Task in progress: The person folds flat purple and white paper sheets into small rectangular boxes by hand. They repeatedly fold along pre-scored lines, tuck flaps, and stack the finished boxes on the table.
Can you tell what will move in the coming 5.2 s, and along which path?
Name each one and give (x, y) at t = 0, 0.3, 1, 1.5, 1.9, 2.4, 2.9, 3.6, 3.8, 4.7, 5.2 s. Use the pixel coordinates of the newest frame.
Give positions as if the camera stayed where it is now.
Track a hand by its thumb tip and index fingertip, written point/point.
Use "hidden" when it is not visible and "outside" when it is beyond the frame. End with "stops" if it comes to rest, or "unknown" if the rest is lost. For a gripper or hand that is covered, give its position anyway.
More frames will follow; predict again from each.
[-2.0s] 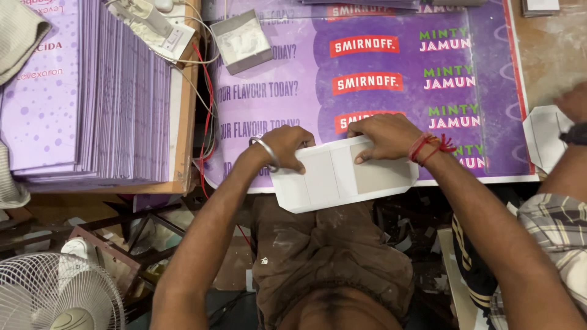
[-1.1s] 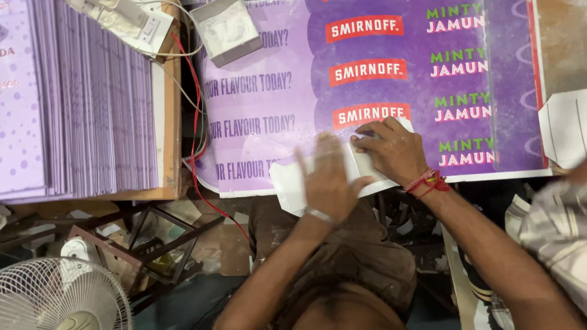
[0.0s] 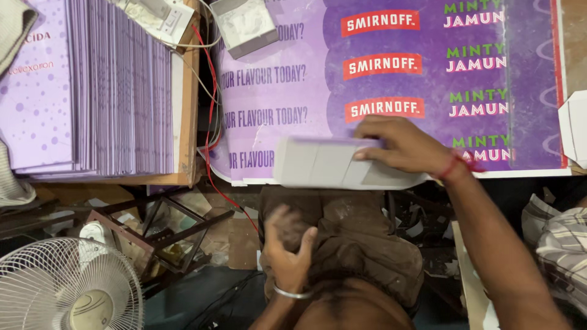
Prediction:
purple and white paper box sheet: (347, 165) (363, 157) (342, 164) (343, 177) (340, 176) (343, 166) (341, 167) (326, 174) (328, 171) (331, 176) (339, 185)
left hand: (317, 226)/(290, 203) (333, 196)/(324, 180) (320, 153)/(314, 141) (377, 179)/(344, 141) (391, 195)/(354, 153) (327, 153)/(320, 124) (316, 135)/(317, 77) (312, 137)/(316, 77) (316, 136)/(312, 76) (332, 130)/(305, 75) (324, 141)/(297, 112)
right hand: (359, 160)/(357, 146) (375, 177)/(383, 143) (364, 155)/(366, 136) (368, 155)/(360, 150) (369, 150)/(365, 146) (372, 177)/(383, 155) (360, 129)/(371, 85) (354, 130)/(349, 88) (355, 132)/(364, 82) (358, 133)/(371, 85) (348, 138)/(353, 89)

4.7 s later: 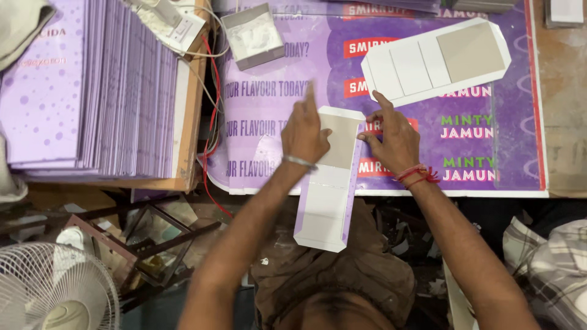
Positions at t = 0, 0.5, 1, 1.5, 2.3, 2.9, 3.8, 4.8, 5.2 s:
purple and white paper box sheet: (328, 179) (336, 187) (341, 187) (344, 186) (352, 181) (333, 164) (329, 160) stops
left hand: (331, 132)/(309, 76) (322, 143)/(297, 112) (324, 141)/(318, 131) (324, 145)/(315, 134) (334, 214)/(325, 173) (341, 174)/(339, 136) (318, 207)/(316, 211) (299, 130)/(295, 76) (297, 127)/(300, 80)
right hand: (357, 137)/(374, 90) (347, 142)/(356, 93) (345, 146)/(347, 96) (346, 144)/(345, 132) (357, 129)/(373, 94) (339, 258)/(338, 270) (331, 135)/(331, 116) (331, 139)/(354, 76) (332, 138)/(338, 76)

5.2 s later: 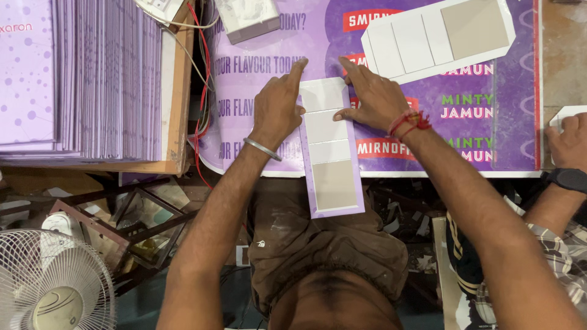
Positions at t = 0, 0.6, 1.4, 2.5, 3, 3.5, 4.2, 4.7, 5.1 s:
purple and white paper box sheet: (331, 148) (338, 160) (348, 163) (348, 165) outside outside hidden hidden hidden
purple and white paper box sheet: (438, 38) (438, 38) (438, 38) (438, 38) (438, 38) (438, 38) (387, 146) (349, 166) (342, 157)
left hand: (298, 110)/(303, 60) (303, 115)/(300, 96) (325, 124)/(310, 99) (335, 192)/(318, 169) (329, 126)/(317, 113) (331, 127)/(319, 116) (327, 144)/(311, 132) (319, 166)/(320, 140) (301, 149)/(302, 132)
right hand: (334, 122)/(342, 57) (338, 131)/(330, 77) (342, 130)/(336, 97) (365, 131)/(384, 107) (433, 2)/outside outside (364, 207)/(367, 176) (343, 172)/(350, 111) (366, 148)/(365, 128)

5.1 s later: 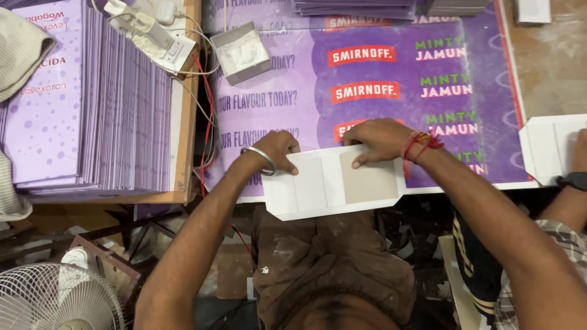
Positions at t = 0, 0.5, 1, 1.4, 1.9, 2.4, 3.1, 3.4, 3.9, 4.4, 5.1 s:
purple and white paper box sheet: (334, 180) (329, 182) (327, 183) (328, 186) (335, 172) (330, 169) (327, 172) (328, 175) (322, 180) (322, 181) (316, 185)
left hand: (295, 175)/(295, 159) (304, 187)/(290, 162) (339, 194)/(297, 156) (330, 189)/(295, 159) (289, 196)/(244, 176) (297, 181)/(293, 162) (333, 186)/(300, 155) (335, 178)/(294, 144) (330, 189)/(319, 162) (298, 152)/(278, 106) (299, 154)/(281, 106)
right hand: (355, 170)/(353, 151) (353, 161)/(348, 153) (354, 160)/(348, 157) (339, 174)/(346, 155) (339, 168)/(341, 152) (371, 161)/(371, 123) (351, 161)/(344, 152) (352, 164)/(348, 153) (349, 199)/(353, 190) (334, 140)/(338, 121) (334, 138)/(338, 124)

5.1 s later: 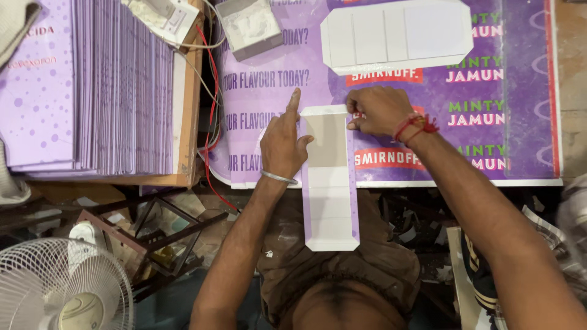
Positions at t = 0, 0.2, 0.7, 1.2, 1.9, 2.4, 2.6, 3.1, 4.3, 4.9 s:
purple and white paper box sheet: (329, 178) (329, 177) (328, 180) (342, 181) (359, 185) (372, 190) (373, 188) (373, 191) (339, 177) (337, 181)
left hand: (311, 143)/(296, 91) (311, 141)/(291, 88) (303, 141)/(293, 86) (315, 137)/(279, 111) (325, 139)/(323, 128) (342, 144)/(329, 141) (365, 162)/(332, 120) (362, 226)/(341, 192) (298, 150)/(274, 110) (302, 147)/(276, 111)
right hand: (350, 128)/(355, 113) (347, 129)/(358, 108) (347, 130)/(359, 116) (355, 127)/(361, 119) (345, 144)/(346, 111) (348, 139)/(355, 131) (347, 137)/(358, 133) (358, 131)/(364, 114) (340, 129)/(343, 111) (339, 136)/(344, 114)

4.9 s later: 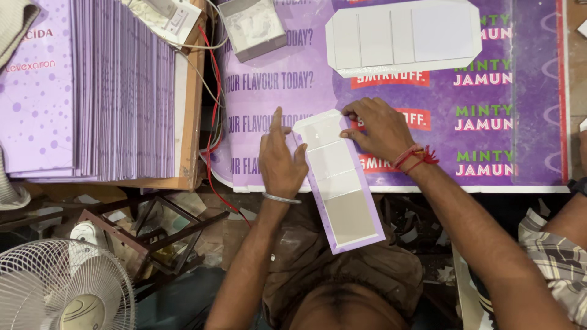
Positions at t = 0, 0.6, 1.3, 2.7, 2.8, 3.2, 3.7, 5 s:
purple and white paper box sheet: (338, 181) (346, 192) (355, 198) (361, 201) (365, 202) (364, 204) (361, 195) (362, 198)
left hand: (304, 145)/(277, 109) (310, 153)/(304, 137) (354, 175)/(316, 124) (342, 210)/(327, 193) (347, 214)/(335, 192) (342, 211)/(337, 194) stops
right hand: (342, 135)/(347, 112) (348, 145)/(342, 123) (353, 143)/(347, 136) (361, 152)/(356, 134) (371, 152)/(375, 134) (368, 159)/(367, 143) outside unknown

